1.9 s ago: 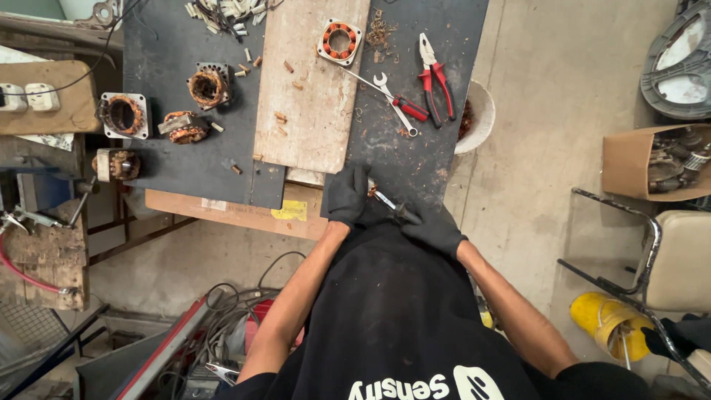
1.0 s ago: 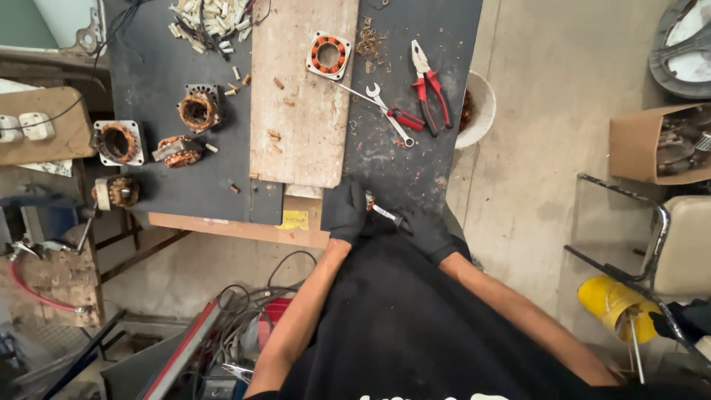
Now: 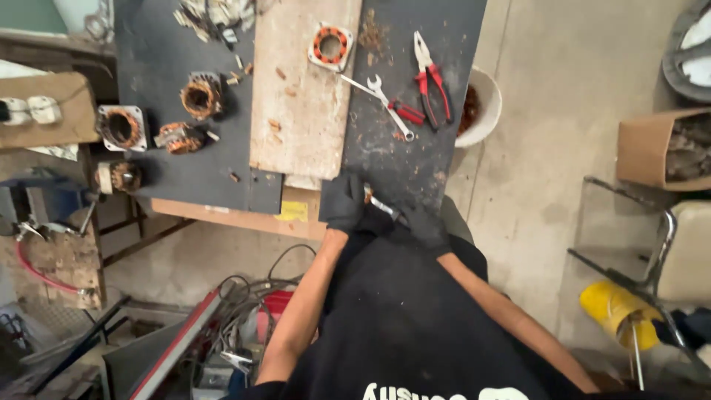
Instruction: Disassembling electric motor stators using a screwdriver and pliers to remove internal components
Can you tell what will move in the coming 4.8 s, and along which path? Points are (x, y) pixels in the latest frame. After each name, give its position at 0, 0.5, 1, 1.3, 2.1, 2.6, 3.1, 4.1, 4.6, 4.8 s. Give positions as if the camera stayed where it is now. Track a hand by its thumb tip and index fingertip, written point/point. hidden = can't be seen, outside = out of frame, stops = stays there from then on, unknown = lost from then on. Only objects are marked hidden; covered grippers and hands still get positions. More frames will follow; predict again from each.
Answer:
right hand: (393, 221)/(397, 204) (401, 227)/(400, 204) (398, 228)/(398, 209) (398, 226)/(400, 206) (394, 218)/(400, 206) (396, 224)/(401, 209) (405, 232)/(406, 212) (389, 228)/(396, 210) stops

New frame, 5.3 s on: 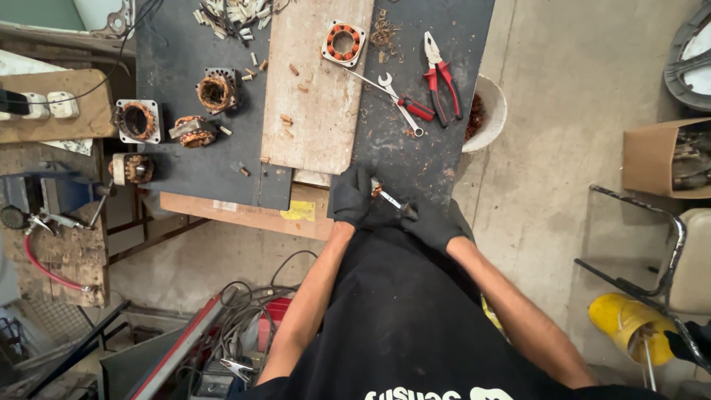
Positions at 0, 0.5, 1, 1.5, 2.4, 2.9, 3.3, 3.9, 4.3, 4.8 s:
right hand: (397, 220)/(409, 206) (393, 227)/(408, 212) (394, 230)/(402, 220) (396, 223)/(402, 209) (398, 221)/(405, 206) (396, 216)/(407, 201) (403, 216)/(400, 196) (404, 215)/(406, 198) (406, 212)/(409, 198) (408, 210)/(407, 194)

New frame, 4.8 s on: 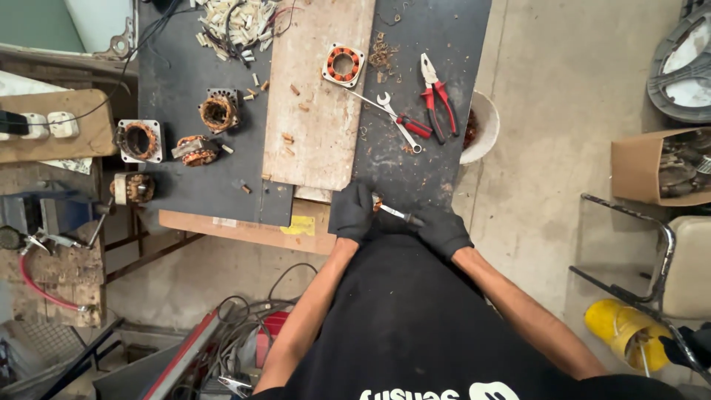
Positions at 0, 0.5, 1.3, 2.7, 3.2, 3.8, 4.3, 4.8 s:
black-handled cutting pliers: (412, 220) (409, 219) (404, 228) (408, 227) (405, 225) (405, 228) (401, 228) (403, 234)
right hand: (409, 224)/(407, 208) (403, 226)/(408, 210) (417, 248)/(420, 237) (407, 237)/(409, 218) (398, 235)/(402, 217) stops

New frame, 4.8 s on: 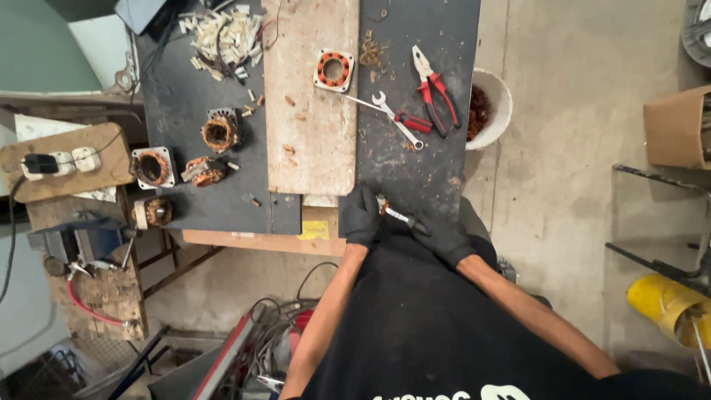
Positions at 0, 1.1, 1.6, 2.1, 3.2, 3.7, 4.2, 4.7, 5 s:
square stator with copper windings: (381, 204) (376, 204) (376, 220) (378, 225) (349, 236) (357, 244) (364, 240) (354, 217) (340, 225)
black-handled cutting pliers: (416, 224) (412, 225) (421, 271) (405, 269) (400, 270) (398, 292) (378, 344) (398, 286) (385, 219)
left hand: (365, 186)/(372, 193) (386, 207)/(372, 189) (395, 223)/(376, 203) (369, 200)/(369, 191) (333, 228)/(339, 203) (340, 231)/(351, 207) (342, 216)/(354, 199) (328, 193)/(356, 195) (304, 213)/(332, 191)
right hand: (409, 230)/(410, 208) (408, 208)/(416, 204) (425, 262)/(422, 231) (406, 248)/(417, 228) (405, 244)/(419, 216) (419, 272)/(412, 248) (411, 294)/(417, 300) (410, 251)/(425, 254) (391, 201)/(401, 192)

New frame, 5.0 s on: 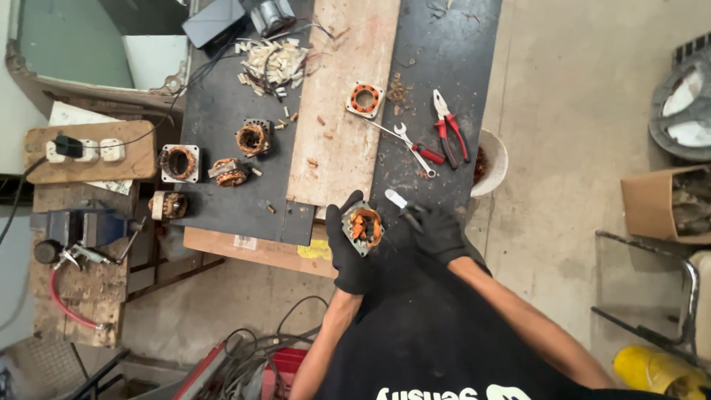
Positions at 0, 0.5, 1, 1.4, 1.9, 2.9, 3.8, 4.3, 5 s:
square stator with copper windings: (362, 228) (357, 225) (342, 231) (365, 230) (363, 230) (347, 217) (322, 225) (330, 230) (358, 241)
black-handled cutting pliers: (413, 216) (399, 218) (399, 218) (399, 218) (399, 218) (399, 218) (402, 216) (404, 211) (428, 256)
red-handled screwdriver: (414, 147) (413, 151) (450, 231) (441, 240) (431, 243) (393, 269) (348, 230) stops
left hand: (332, 211)/(358, 197) (337, 199)/(366, 205) (365, 214)/(333, 193) (370, 217)/(346, 198) (358, 204)/(356, 191) (341, 203)/(341, 178) (301, 233)/(308, 188) (309, 224)/(315, 189) (339, 232)/(362, 198)
right hand: (406, 218)/(416, 211) (423, 163)/(421, 145) (454, 239)/(446, 218) (452, 249)/(445, 232) (447, 250)/(437, 232) (429, 263)/(419, 255) (396, 242)/(407, 218) (402, 227)/(409, 216) (454, 265)/(420, 251)

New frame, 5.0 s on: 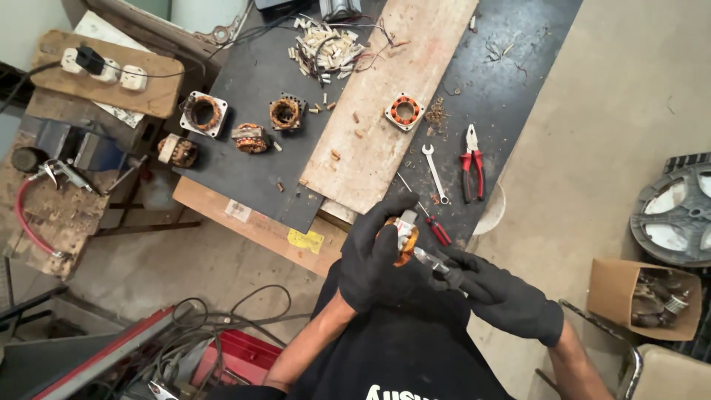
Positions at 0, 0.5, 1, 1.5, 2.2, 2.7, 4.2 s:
square stator with copper windings: (401, 238) (413, 251) (412, 245) (412, 244) (415, 247) (416, 249) (416, 243)
black-handled cutting pliers: (447, 272) (454, 286) (454, 284) (450, 290) (446, 290) (454, 294) (445, 279)
left hand: (391, 223)/(413, 199) (399, 230)/(432, 213) (407, 228)/(427, 209) (410, 227)/(431, 214) (434, 259)/(418, 233) (406, 224)/(438, 216) (435, 243)/(431, 221)
right hand: (464, 288)/(434, 266) (471, 301)/(435, 276) (468, 304)/(446, 282) (451, 321)/(428, 291) (444, 303)/(443, 266) (451, 308)/(438, 290) (436, 291)/(433, 269)

